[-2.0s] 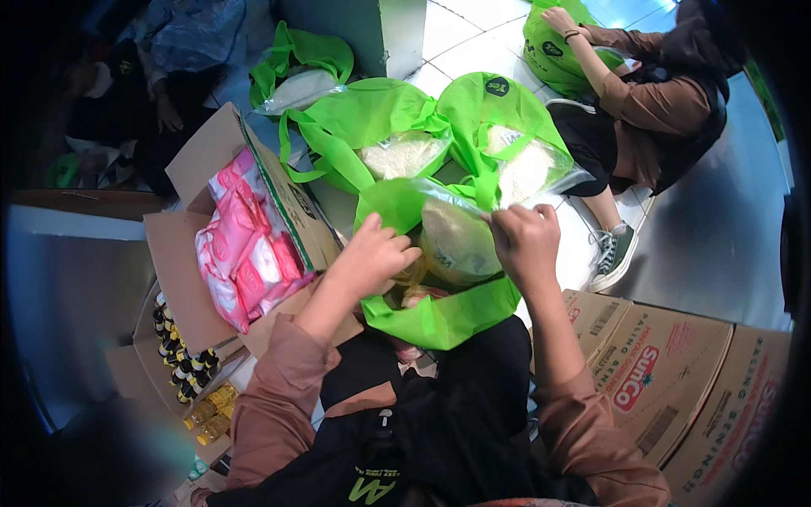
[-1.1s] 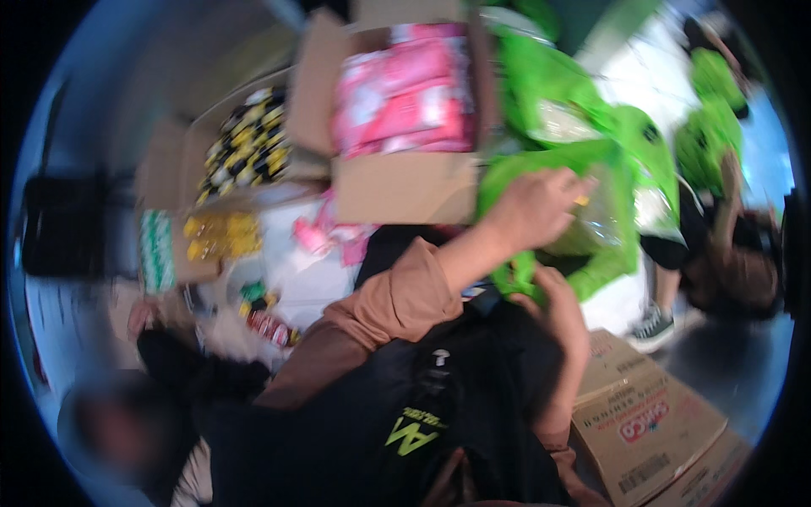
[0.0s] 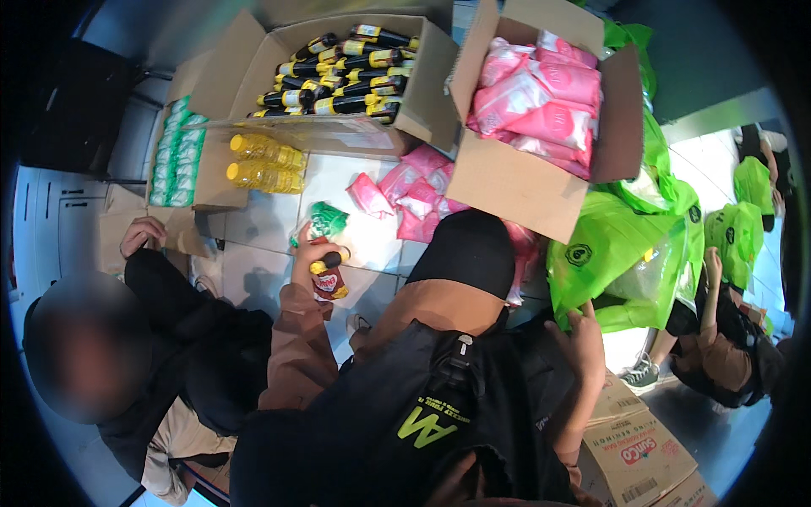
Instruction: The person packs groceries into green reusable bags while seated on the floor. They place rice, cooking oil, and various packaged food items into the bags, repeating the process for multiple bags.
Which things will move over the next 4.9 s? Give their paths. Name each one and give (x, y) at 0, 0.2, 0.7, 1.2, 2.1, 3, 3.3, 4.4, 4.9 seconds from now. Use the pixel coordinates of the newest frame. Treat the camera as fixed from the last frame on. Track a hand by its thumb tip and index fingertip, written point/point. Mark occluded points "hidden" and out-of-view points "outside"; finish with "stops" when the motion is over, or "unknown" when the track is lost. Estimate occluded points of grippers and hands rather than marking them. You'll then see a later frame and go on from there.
cooking oil bottle with yellow cap: (630, 252) (630, 252) (630, 252) (630, 252) (630, 252) (618, 240) (612, 238) hidden (624, 248)
green and white packet: (326, 221) (370, 223) (443, 280) (715, 407) (642, 271) hidden hidden hidden hidden
brown and red pouch: (328, 280) (368, 284) (374, 285) (661, 399) hidden (535, 311) stops
dark sauce bottle with yellow cap: (328, 261) (394, 278) stops
left hand: (334, 245)/(314, 222) (371, 247)/(347, 214) (343, 258)/(343, 242) (577, 395)/(624, 356) (615, 262)/(638, 242) (625, 256)/(626, 219) (621, 246)/(620, 215) (636, 248)/(635, 239) (397, 217)/(378, 193)
right hand: (551, 327)/(565, 315) (554, 328)/(566, 318) (569, 348)/(598, 331) (641, 381)/(670, 377) (564, 243)/(566, 245) (592, 265)/(618, 252) (579, 280)/(581, 277) (547, 268)/(554, 258) (538, 261)/(546, 248)

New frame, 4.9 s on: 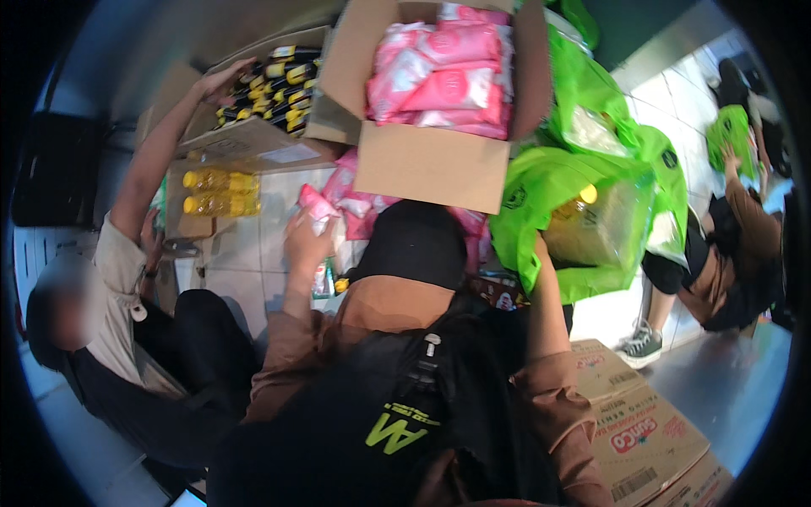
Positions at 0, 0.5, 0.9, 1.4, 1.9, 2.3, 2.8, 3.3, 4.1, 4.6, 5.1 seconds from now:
green reusable bag: (573, 222) (559, 214) (569, 220) (569, 219) (569, 219) (569, 219) (563, 222) (556, 222) (573, 232) (569, 240) (563, 229)
brown and red pouch: (498, 294) (498, 294) (498, 294) (498, 294) (498, 294) (498, 294) (498, 294) (498, 294) (575, 367) (578, 286) (549, 266)
small green tea box: (322, 278) (306, 250) (542, 264) (541, 247) (539, 232) (547, 242) (556, 239) stops
small white and red sachet: (312, 261) (304, 237) (568, 260) (541, 251) (514, 243) (535, 260) (565, 286) (511, 238) hidden hidden hidden
left hand: (332, 222)/(311, 204) (306, 259)/(318, 216) (555, 281)/(548, 253) (538, 248)/(535, 235) (506, 242)/(513, 224) (488, 261)/(488, 258) (562, 297)/(569, 278) (518, 230)/(501, 214) (555, 314)/(534, 308) (504, 319)/(511, 313) (333, 283)/(338, 266)
right hand: (495, 239)/(504, 225) (495, 248)/(497, 238) (489, 238)/(500, 223) (493, 268)/(489, 260) (506, 253)/(509, 233) (533, 256)/(569, 238) (552, 254)/(547, 254) (490, 308)/(496, 291) (621, 373)/(623, 376) (615, 275)/(617, 271) (588, 266)/(593, 254)

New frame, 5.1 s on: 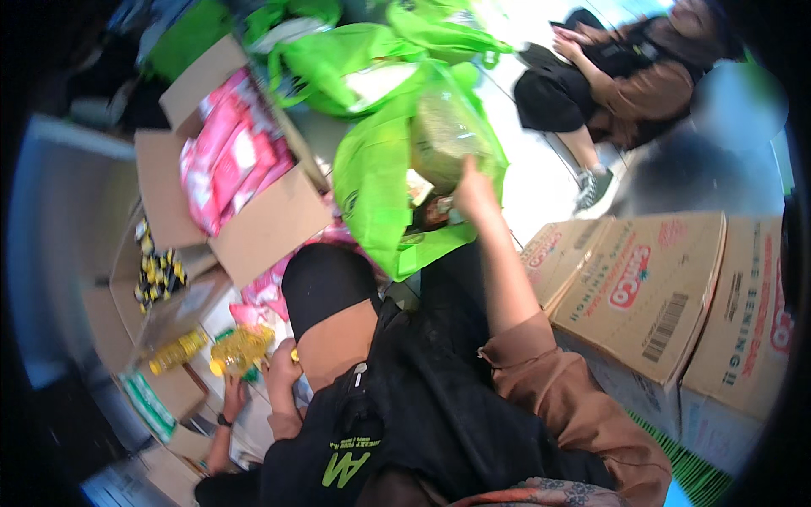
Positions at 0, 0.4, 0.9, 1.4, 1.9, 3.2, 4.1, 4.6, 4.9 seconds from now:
green reusable bag: (418, 175) (420, 161) (422, 166) (417, 153) (436, 153) (559, 4) stops
dark sauce bottle with yellow cap: (295, 355) (393, 260) (424, 221) hidden hidden hidden hidden hidden hidden
green reusable bag: (348, 70) (348, 70) (348, 70) (348, 70) (348, 70) (368, 108) (412, 192) (400, 176) (405, 176)
clear bag of rice: (378, 82) (378, 82) (378, 82) (378, 82) (378, 82) (402, 127) (422, 202) (365, 157) (366, 148)
left hand: (302, 359)/(295, 344) (376, 285)/(377, 249) (412, 232)/(422, 218) (317, 214)/(320, 171) (343, 299)/(319, 279) (359, 280)/(353, 265) (341, 182)/(334, 127) (330, 158)/(322, 120) (352, 176)/(338, 176)
right hand: (465, 183)/(464, 169) (434, 212)/(441, 203) (431, 216)/(441, 203) (406, 267)/(400, 263) (410, 207)/(398, 197) (410, 131)/(414, 130) (466, 222)/(474, 224) (340, 153)/(354, 165) (360, 159)/(357, 176)

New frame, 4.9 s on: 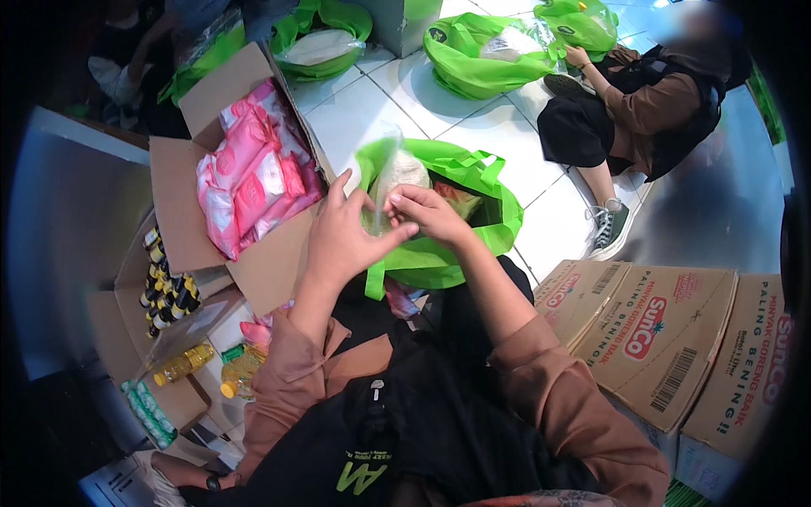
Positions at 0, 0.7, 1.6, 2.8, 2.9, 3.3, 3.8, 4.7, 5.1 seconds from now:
green reusable bag: (437, 215) (424, 219) (417, 229) (421, 218) (421, 217) (423, 233) (439, 229) (426, 225) (428, 224)
cooking oil bottle with yellow cap: (242, 371) (242, 371) (247, 387) (455, 205) stops
small green tea box: hidden hidden hidden hidden hidden (237, 398) (237, 398) (442, 234) (437, 241)
yellow and red noodle packet: (457, 199) (441, 218) (448, 288) (473, 263) (476, 260) hidden hidden hidden hidden
left hand: (383, 213)/(368, 211) (361, 162)/(358, 152) (256, 402)/(223, 382) (459, 249)/(431, 211) (460, 266)/(433, 226) (471, 314)/(468, 315) (265, 356)/(244, 350) (446, 249)/(431, 216) (450, 261)/(430, 232)
right hand: (392, 195)/(387, 212) (429, 222)/(425, 247) (457, 299)/(433, 276) (497, 267)/(486, 256) (494, 264)/(482, 253) (461, 230)/(461, 234) (458, 262)/(451, 251) (478, 240)/(480, 242) (466, 242)/(471, 218)

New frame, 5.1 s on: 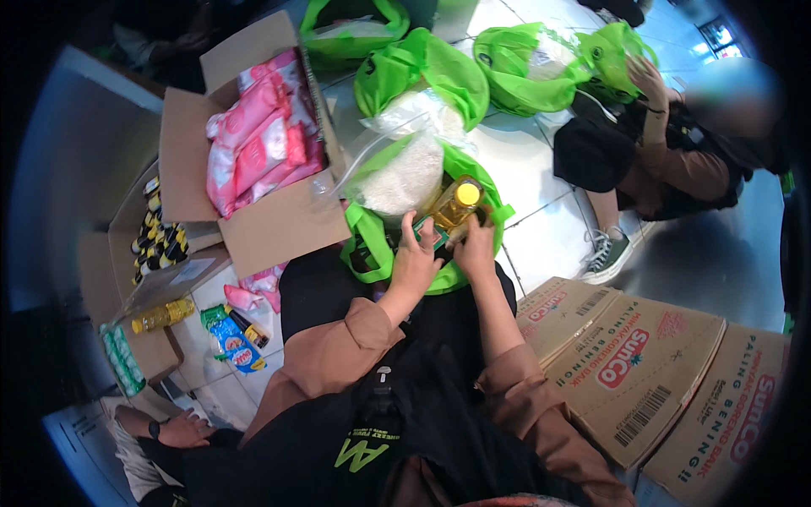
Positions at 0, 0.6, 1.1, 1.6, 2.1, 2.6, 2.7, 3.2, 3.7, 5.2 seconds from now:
green reusable bag: (424, 213) (424, 213) (400, 239) (415, 226) (415, 226) (422, 222) (420, 222) (417, 220) (427, 232) (433, 225)
green and white packet: (214, 317) (214, 317) (214, 317) (216, 314) (239, 342) (439, 237) (421, 240) hidden hidden hidden
blue pouch: (236, 342) (236, 342) (236, 342) (236, 342) (236, 342) (236, 342) (236, 342) (236, 342) (259, 343) hidden
small white and red sachet: hidden hidden hidden hidden hidden (231, 353) (231, 353) (231, 353) (276, 375) (435, 329)
left hand: (441, 255)/(425, 223) (466, 281)/(445, 254) (416, 303)/(417, 299) (218, 324)/(207, 322) (235, 351)/(219, 339) (368, 267)/(351, 257) (370, 269)/(362, 266) (341, 281)/(341, 278) (268, 344)/(242, 339) (451, 335)/(454, 310)
right hand: (460, 240)/(469, 217) (466, 215)/(476, 211) (477, 224)/(484, 214) (359, 374)/(359, 331) (315, 402)/(297, 352) (440, 257)/(449, 225) (425, 249)/(433, 224) (407, 267)/(407, 243) (406, 259)/(403, 237) (462, 275)/(447, 266)

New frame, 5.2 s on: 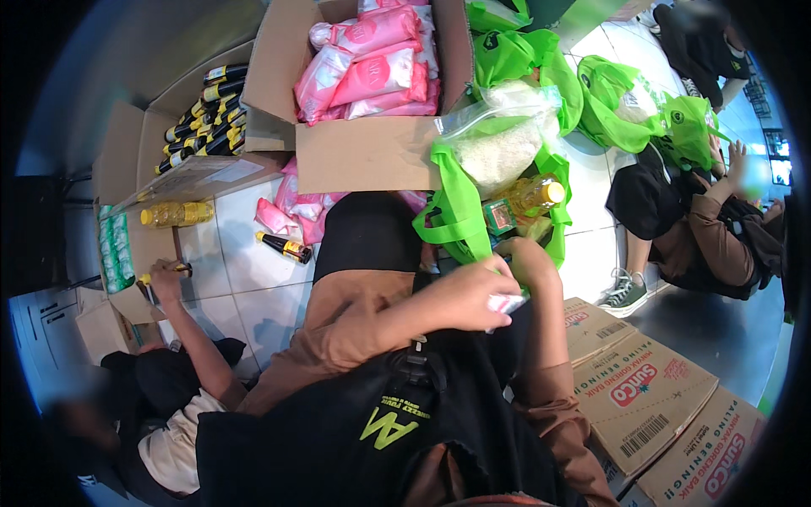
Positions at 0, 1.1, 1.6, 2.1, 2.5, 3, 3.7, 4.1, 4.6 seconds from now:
small white and red sachet: (504, 304) (600, 284) (509, 318) (520, 317) (512, 318) (558, 271) hidden hidden hidden
dark sauce bottle with yellow cap: (285, 247) (270, 249) (543, 220) (545, 232) (520, 242) (518, 245) stops
left hand: (506, 316)/(514, 292) (257, 233)/(258, 233) (547, 234)/(550, 208) (547, 243)/(555, 225) (527, 248)/(535, 233) (522, 251)/(518, 241) (514, 259)/(510, 242) (515, 267)/(514, 249) (415, 231)/(413, 235)
right hand: (511, 264)/(499, 252) (616, 261)/(600, 254) (487, 279)/(503, 274) (499, 281)/(519, 265) (489, 292)/(505, 261) (553, 232)/(572, 228) (522, 220)/(526, 215) (532, 204)/(542, 185) (578, 260)/(565, 249)

